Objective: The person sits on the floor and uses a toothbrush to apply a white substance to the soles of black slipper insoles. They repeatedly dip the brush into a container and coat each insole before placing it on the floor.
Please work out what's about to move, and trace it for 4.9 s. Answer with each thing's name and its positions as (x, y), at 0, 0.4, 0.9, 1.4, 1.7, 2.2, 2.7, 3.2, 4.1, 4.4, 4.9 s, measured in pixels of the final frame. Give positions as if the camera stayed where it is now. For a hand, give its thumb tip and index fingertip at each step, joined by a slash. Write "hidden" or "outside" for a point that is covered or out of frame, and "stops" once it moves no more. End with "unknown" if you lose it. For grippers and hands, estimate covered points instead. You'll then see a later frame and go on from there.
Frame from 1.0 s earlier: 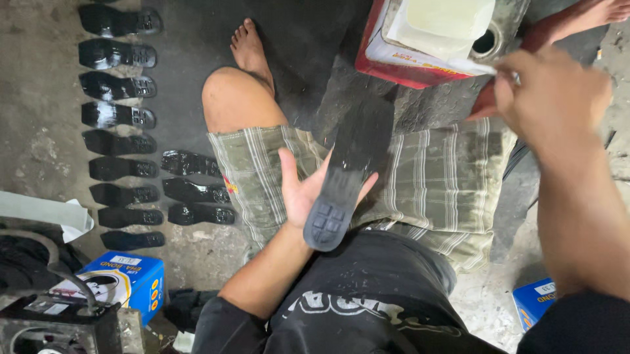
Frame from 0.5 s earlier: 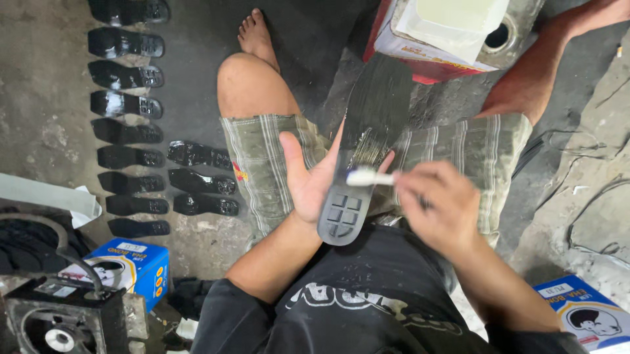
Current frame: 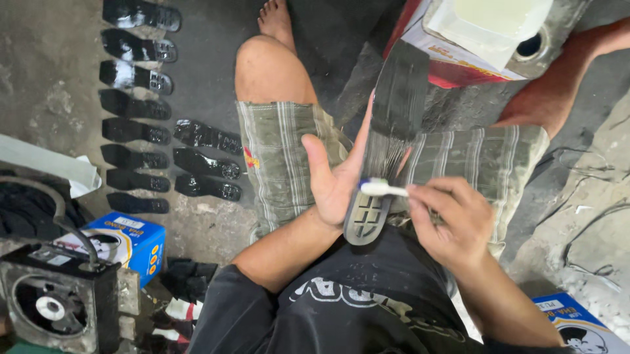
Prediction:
black rubber slipper sole: (388, 145) (393, 157) (371, 137) (398, 130) (394, 121) (399, 126) (384, 114) (286, 59) (194, 213) (202, 212) (202, 212)
white toothbrush: (402, 192) (426, 164) (413, 192) (403, 182) (399, 204) (421, 204) (417, 201) (484, 102) (474, 107) (471, 109) outside
left hand: (296, 138)/(383, 97) (298, 138)/(396, 113) (287, 121)/(378, 104) (299, 136)/(388, 109) (295, 131)/(382, 110) (301, 126)/(387, 113) (276, 125)/(379, 104) (184, 86)/(217, 52) (155, 218)/(172, 217) (181, 219)/(185, 239) (307, 209)/(272, 150)
right hand: (415, 197)/(415, 187) (438, 174)/(442, 167) (428, 199)/(428, 187) (417, 188)/(414, 177) (414, 206)/(415, 197) (435, 203)/(426, 196) (427, 199)/(434, 198) (486, 121)/(488, 115) (446, 96)/(448, 87) (453, 104)/(454, 95) outside

